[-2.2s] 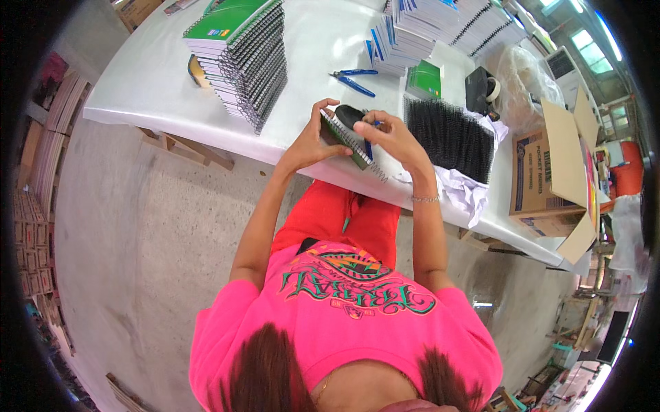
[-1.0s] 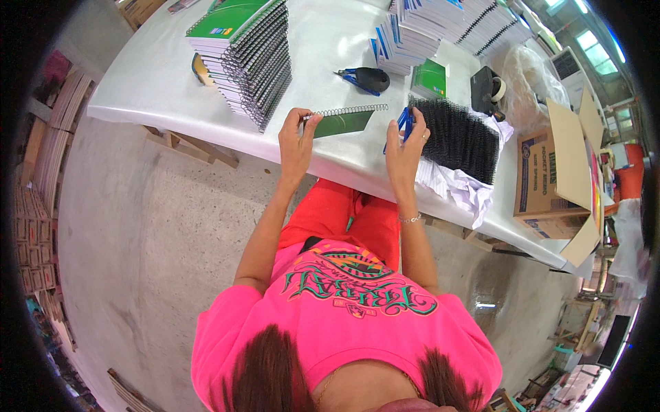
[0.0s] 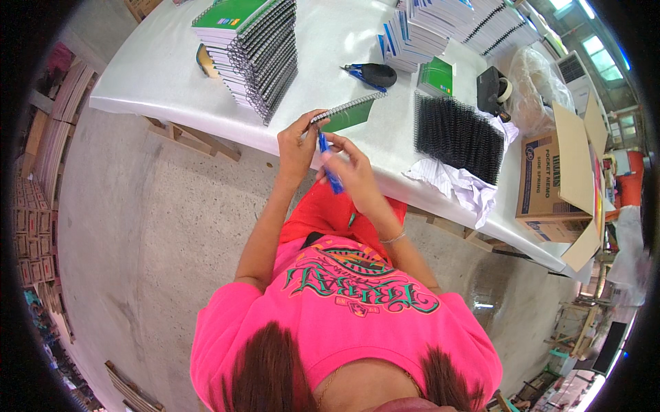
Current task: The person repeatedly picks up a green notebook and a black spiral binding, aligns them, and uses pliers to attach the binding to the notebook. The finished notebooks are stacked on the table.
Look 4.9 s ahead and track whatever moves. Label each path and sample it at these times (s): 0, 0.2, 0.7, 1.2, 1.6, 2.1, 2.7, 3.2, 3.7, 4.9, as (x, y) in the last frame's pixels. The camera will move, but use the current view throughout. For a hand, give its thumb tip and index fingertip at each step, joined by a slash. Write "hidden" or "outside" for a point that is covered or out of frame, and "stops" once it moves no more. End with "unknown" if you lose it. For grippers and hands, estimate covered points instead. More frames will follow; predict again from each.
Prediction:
green notebook: (344, 115) (345, 113) (278, 14) outside (240, 6) (241, 5) outside (238, 2) stops
green notebook: (437, 75) (437, 75) (437, 75) (437, 75) (437, 75) (437, 75) (437, 75) (437, 75) (437, 75) (316, 120)
black spiral binding coil: (348, 107) (346, 103) outside outside (264, 9) (266, 8) (265, 5) (256, 9) stops
blue-handled pliers: (329, 161) (337, 158) (384, 117) (385, 117) (382, 117) (383, 117) (384, 117) (384, 118) (393, 119) (393, 119)
left hand: (312, 123)/(322, 109) (317, 121)/(322, 108) (217, 17)/outside outside outside outside (267, 30)/outside (251, 34)/outside (320, 30)/outside (329, 116)/(336, 109)
right hand: (323, 159)/(322, 140) (340, 148)/(327, 140) (378, 124)/(388, 106) stops

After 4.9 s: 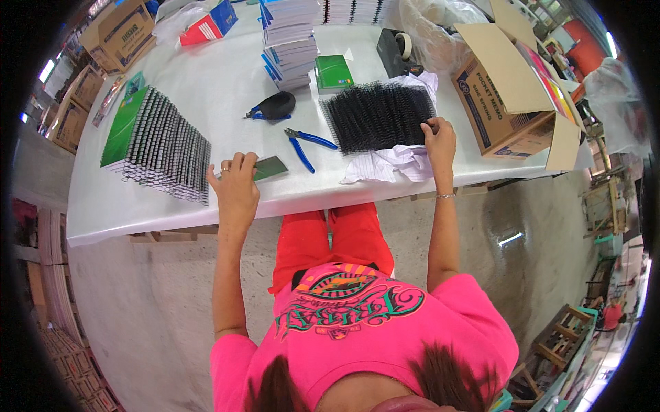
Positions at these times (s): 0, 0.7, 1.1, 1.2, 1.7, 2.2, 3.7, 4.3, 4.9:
green notebook: (254, 171) (260, 174) (259, 173) (260, 171) (265, 165) (265, 166) (268, 173) (275, 173) (279, 173)
black spiral binding coil: hidden (438, 121) (385, 112) (345, 132) (315, 154) (311, 155) (306, 169) (317, 180) (312, 183)
black rubber pad: (277, 105) (277, 105) (277, 105) (277, 105) (277, 105) (277, 105) (279, 103) (293, 148) (302, 159)
left hand: (249, 170)/(252, 161) (293, 170)/(265, 162) (290, 165)/(265, 163) (290, 164)/(265, 163) (288, 160)/(266, 157) (287, 162)/(265, 156) (263, 180)/(237, 169) (278, 182)/(245, 164) (283, 183)/(242, 155)
right hand: (422, 125)/(430, 122) (439, 114)/(441, 112) (395, 101)/(387, 96) (342, 128)/(336, 120) (298, 157)/(297, 149) (292, 153)/(295, 151) (282, 116)/(287, 89) (326, 138)/(320, 137) (310, 173)/(317, 161)

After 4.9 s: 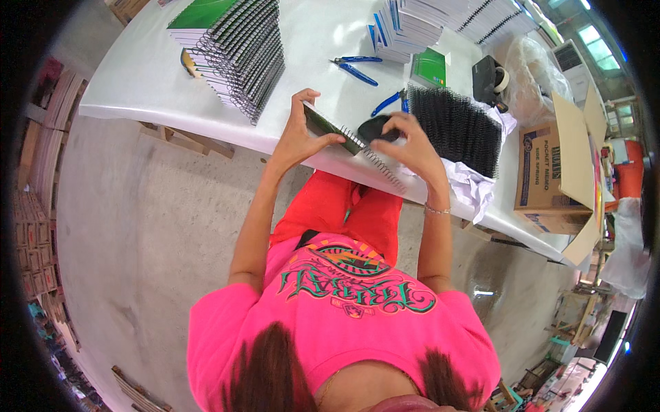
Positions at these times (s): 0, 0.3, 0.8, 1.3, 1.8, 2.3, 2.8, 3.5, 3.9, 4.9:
green notebook: (331, 130) (333, 131) (337, 133) (335, 131) (334, 131) (333, 115) (332, 115) (333, 113) (336, 111) (195, 1)
black spiral binding coil: (372, 157) (372, 152) (362, 142) (355, 139) (344, 131) (334, 106) (335, 104) (333, 104) (333, 103) hidden
blue-handled pliers: (395, 102) (395, 102) (395, 102) (395, 102) (395, 102) (395, 102) (385, 113) (322, 143) (313, 144) (391, 110)
black rubber pad: (378, 130) (376, 130) (378, 119) (354, 115) (346, 94) (358, 91) stops
left hand: (343, 143)/(316, 95) (347, 146)/(314, 91) (348, 146)/(320, 92) (348, 148)/(321, 93) (347, 144)/(320, 92) (312, 116)/(305, 105) (314, 115)/(308, 112) (309, 118)/(309, 107) (304, 121)/(309, 107) (158, 3)/outside
right hand: (376, 147)/(385, 139) (380, 150)/(387, 144) (374, 130)/(387, 121) (359, 137)/(365, 131) (346, 110)/(357, 99) (397, 110)/(409, 101) (400, 125)/(404, 103) (322, 155)/(335, 125) (316, 154)/(324, 126) (376, 111)/(400, 96)

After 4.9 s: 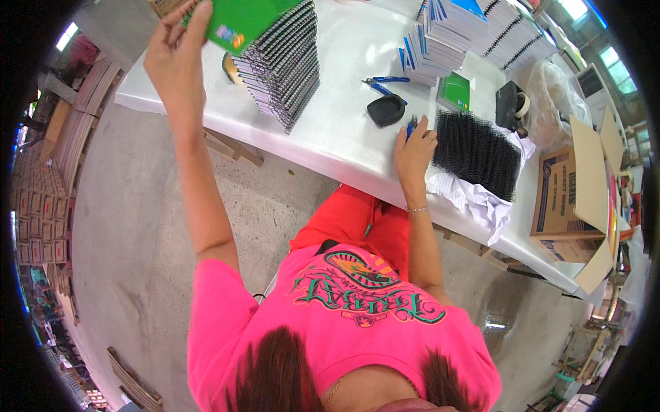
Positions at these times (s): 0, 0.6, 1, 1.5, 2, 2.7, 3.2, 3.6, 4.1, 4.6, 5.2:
green notebook: (242, 14) (260, 15) (254, 15) stops
green notebook: (455, 92) (455, 92) (455, 92) (478, 75) (415, 122) (342, 145) stops
black spiral binding coil: hidden hidden hidden hidden hidden (512, 181) (527, 181) (415, 149) (400, 157) (397, 155) (402, 161)
left hand: (205, 11)/(196, 5) (226, 18)/(221, 23) (215, 16)/(202, 19) (287, 83)/(274, 68) (391, 123)/(391, 111) (360, 159)/(347, 138) (373, 157)/(352, 138) (373, 155)/(356, 139) (374, 155)/(359, 139) (367, 149)/(356, 133) (349, 144)/(333, 125)
right hand: (401, 130)/(423, 117) (431, 118)/(452, 101) (464, 81)/(473, 80) (477, 84)/(486, 89) (443, 143)/(453, 140) (509, 190)/(511, 190) (530, 175)/(530, 170) (409, 153)/(411, 143) (385, 153)/(385, 146) (382, 150)/(386, 143) (374, 150)/(376, 140)

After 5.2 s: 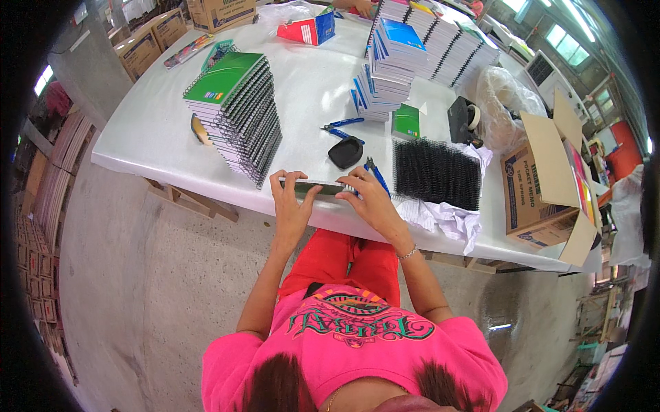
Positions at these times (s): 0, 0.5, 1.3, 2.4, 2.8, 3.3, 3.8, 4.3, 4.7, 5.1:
green notebook: (312, 188) (304, 189) (304, 193) (311, 190) (311, 191) (311, 191) (319, 178) (321, 174) stops
black spiral binding coil: (369, 198) (365, 201) (348, 215) (344, 208) (331, 201) (321, 194) (324, 167) stops
blue-handled pliers: (374, 173) (374, 173) (374, 173) (374, 173) (374, 173) (374, 173) (374, 173) (376, 174) (332, 203) (305, 204)
black rubber pad: (345, 152) (346, 153) (343, 191) (337, 183) (344, 164) (325, 171) (357, 135) (360, 142) stops
left hand: (319, 190)/(302, 174) (309, 191)/(291, 179) (312, 197)/(291, 175) (323, 204)/(289, 154) (322, 204)/(293, 157) (321, 204)/(293, 157) (313, 178)/(293, 163) (304, 174)/(301, 168) (305, 178)/(300, 172) (299, 181)/(300, 170)
right hand: (342, 191)/(342, 183) (344, 172)/(351, 157) (355, 195)/(360, 194) (344, 197)/(354, 193) (338, 179)/(351, 174) (328, 178)/(338, 178) (349, 148)/(368, 130) (368, 181)/(385, 159) (325, 207)/(339, 179) (305, 209)/(312, 188)

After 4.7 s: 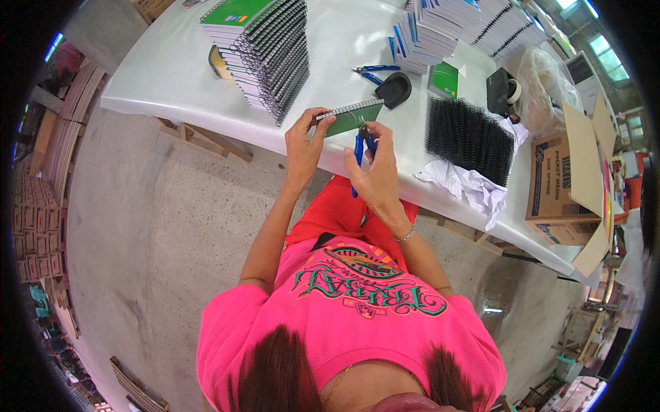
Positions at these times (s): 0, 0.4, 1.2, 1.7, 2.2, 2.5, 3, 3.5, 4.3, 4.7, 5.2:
green notebook: (351, 117) (351, 116) (347, 116) (253, 1) outside (244, 1) (246, 7) (251, 0) stops
green notebook: (444, 79) (444, 79) (444, 79) (444, 79) (444, 79) (444, 79) (444, 79) (447, 79) (401, 90) (342, 128) (345, 126)
black spiral binding coil: (351, 107) (350, 108) (348, 105) (306, 48) outside (268, 4) (263, 11) (272, 4) stops
blue-handled pliers: (364, 147) (331, 145) (361, 160) (396, 135) (394, 133) (392, 132) (396, 137) stops
left hand: (331, 120)/(326, 113) (323, 122)/(326, 111) (322, 124)/(325, 112) outside outside outside outside (371, 34)/(391, 30) (381, 97)/(384, 81) (340, 128)/(342, 116) (380, 140)/(353, 117)
right hand: (350, 153)/(369, 124) (328, 152)/(338, 131) (351, 136)/(347, 132) (381, 134)/(389, 118) (380, 133)/(387, 118) (381, 133)/(388, 118) (407, 110)/(415, 96) (448, 90)/(456, 91) (473, 124)/(484, 122) (501, 173)/(505, 177) (513, 176)/(517, 179)

